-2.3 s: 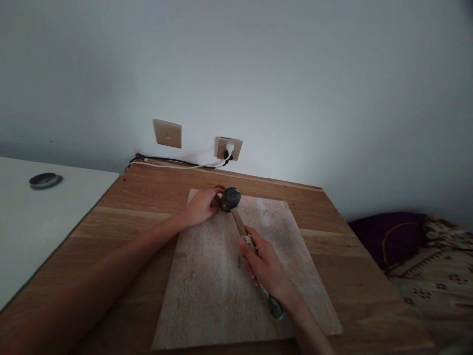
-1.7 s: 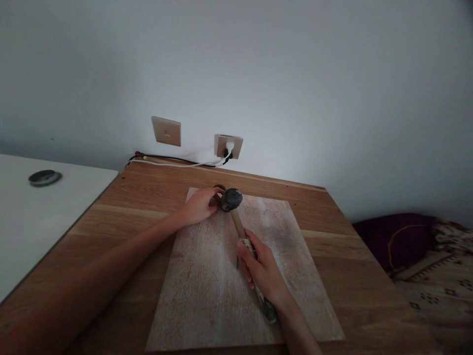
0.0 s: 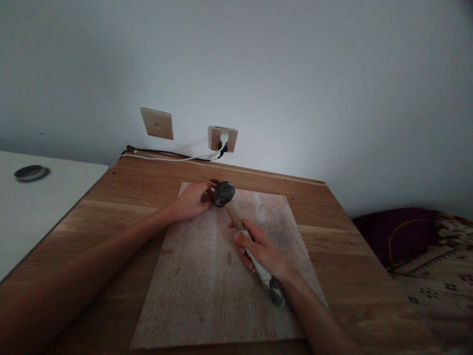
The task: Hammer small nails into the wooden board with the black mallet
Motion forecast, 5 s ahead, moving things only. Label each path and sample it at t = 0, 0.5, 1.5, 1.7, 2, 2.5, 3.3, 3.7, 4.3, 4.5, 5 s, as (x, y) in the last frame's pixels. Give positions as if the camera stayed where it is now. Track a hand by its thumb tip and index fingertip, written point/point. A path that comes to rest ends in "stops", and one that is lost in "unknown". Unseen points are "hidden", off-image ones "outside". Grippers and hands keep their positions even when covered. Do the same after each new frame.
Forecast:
black mallet with wooden handle: (245, 237) (247, 238) (244, 239) (244, 239) (244, 239) (244, 239) (244, 239) (244, 239) (245, 239) (245, 239) (257, 233)
left hand: (209, 201)/(218, 191) (212, 200)/(218, 194) (212, 200)/(218, 192) (212, 201)/(219, 191) (211, 201)/(218, 192) (212, 201)/(219, 193) (212, 201)/(218, 191) (214, 201)/(218, 191) (214, 200)/(218, 192) (213, 201)/(218, 192) (223, 250)/(227, 252)
right hand: (233, 235)/(227, 227) (242, 225)/(229, 217) (238, 227)/(227, 224) (237, 226)/(227, 223) (236, 227)/(227, 224) (237, 227)/(227, 223) (237, 226)/(227, 223) (237, 227)/(228, 222) (238, 226)/(228, 221) (238, 225)/(228, 220) (251, 218)/(241, 209)

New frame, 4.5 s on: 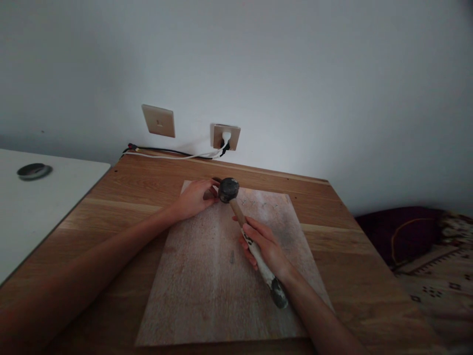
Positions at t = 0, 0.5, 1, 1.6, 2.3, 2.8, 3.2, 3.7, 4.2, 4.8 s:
black mallet with wooden handle: (248, 238) (261, 231) (258, 234) (258, 234) (257, 233) (256, 234) (255, 235) (243, 230) (231, 237) (232, 238)
small nail: (232, 256) (232, 256) (230, 257) hidden hidden (208, 197) (208, 198) (206, 198) stops
left hand: (216, 199)/(220, 191) (226, 249)/(231, 250) (226, 260)/(228, 256) (212, 236)/(215, 236) (203, 229)/(212, 229) (204, 200)/(209, 200) (210, 200)/(210, 200) (209, 199)/(210, 191) (210, 199)/(211, 189) (209, 199)/(212, 186)
right hand: (242, 224)/(231, 218) (255, 217)/(244, 207) (252, 217)/(241, 209) (252, 217)/(241, 210) (251, 217)/(240, 210) (251, 218)/(240, 210) (249, 219)/(237, 212) (237, 213)/(226, 205) (222, 224)/(213, 216) (222, 226)/(214, 223)

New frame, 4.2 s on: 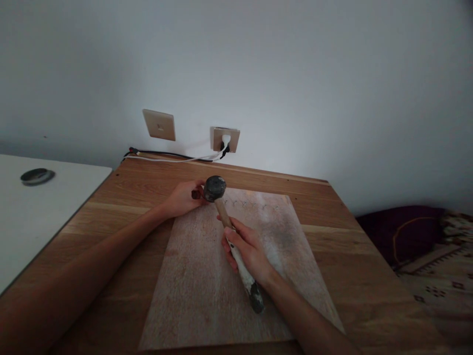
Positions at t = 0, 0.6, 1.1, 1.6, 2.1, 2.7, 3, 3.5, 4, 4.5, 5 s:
black mallet with wooden handle: (232, 240) (233, 240) (232, 241) (234, 241) (233, 241) (233, 242) (234, 241) (234, 242) (234, 242) (234, 240) (245, 242)
right hand: (223, 227)/(214, 219) (223, 228)/(215, 226) (223, 229)/(214, 226) (223, 229)/(214, 225) (223, 229)/(214, 224) (223, 228)/(214, 223) (223, 228)/(215, 224) (223, 228)/(215, 223) (223, 228)/(215, 225) (220, 233)/(216, 227) (240, 218)/(240, 224)

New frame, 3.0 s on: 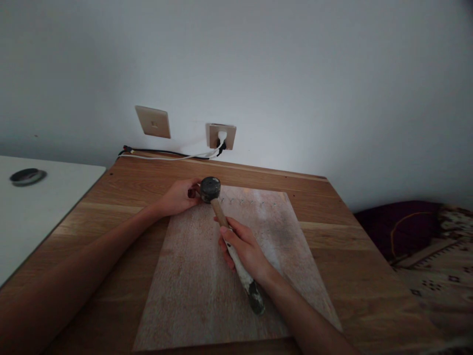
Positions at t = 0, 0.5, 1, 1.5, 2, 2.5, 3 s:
black mallet with wooden handle: (230, 240) (230, 241) (230, 241) (230, 239) (241, 240) (251, 275) (240, 259)
right hand: (218, 226)/(211, 222) (218, 227)/(211, 222) (219, 227)/(211, 224) (215, 232)/(212, 225) (235, 217)/(236, 222) (255, 256)/(240, 255) (246, 266)/(237, 253)

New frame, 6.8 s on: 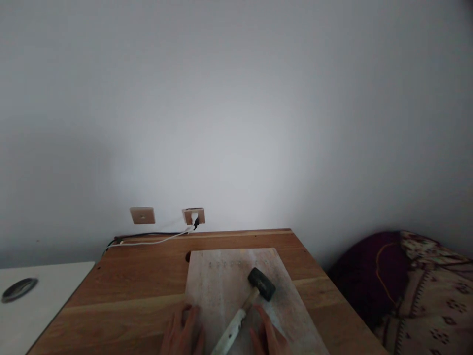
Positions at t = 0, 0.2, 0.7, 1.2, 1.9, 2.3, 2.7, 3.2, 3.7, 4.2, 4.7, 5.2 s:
black mallet with wooden handle: (242, 312) (242, 312) (242, 312) (242, 312) (242, 312) (215, 298) (216, 292) stops
pale wooden board: (242, 305) (268, 299) (279, 295) (262, 296) (202, 298) (206, 293) stops
left hand: (198, 326)/(202, 307) (222, 317)/(227, 299) (254, 309)/(256, 287) (232, 300)/(238, 277) (176, 269)/(181, 262) (180, 253)/(186, 250) (173, 258)/(183, 254) (180, 256)/(186, 252) (188, 244)/(188, 248) (185, 245)/(186, 247) (178, 256)/(187, 255) (183, 257)/(190, 259)
right hand: (261, 325)/(257, 303) (283, 311)/(279, 292) (332, 306)/(332, 293) (308, 313)/(308, 298) (233, 282)/(237, 267) (240, 276)/(239, 266) (236, 244)/(237, 235) (231, 242)/(233, 235) (226, 242)/(228, 236) (223, 250)/(224, 241) (223, 253)/(218, 240) (217, 251)/(214, 255)

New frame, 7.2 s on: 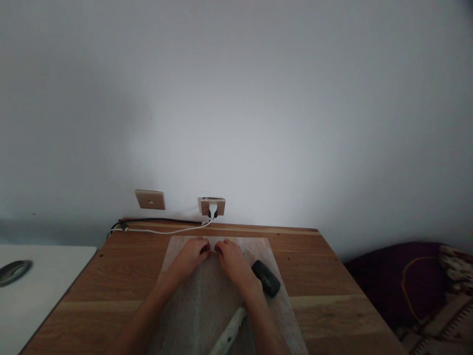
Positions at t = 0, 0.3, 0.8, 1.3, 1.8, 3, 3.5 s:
handful of small nails: hidden hidden hidden hidden hidden (197, 287) (206, 332)
left hand: (209, 253)/(208, 256) (213, 252)/(208, 254) (207, 255)/(210, 258) (209, 254)/(207, 255) (213, 254)/(207, 254) (198, 267)/(208, 254) (207, 302)/(211, 301)
right hand: (220, 250)/(213, 251) (226, 248)/(220, 249) (222, 253)/(215, 254) (224, 252)/(217, 252) (226, 248)/(221, 247) (209, 289)/(190, 287) (241, 338)/(230, 337)

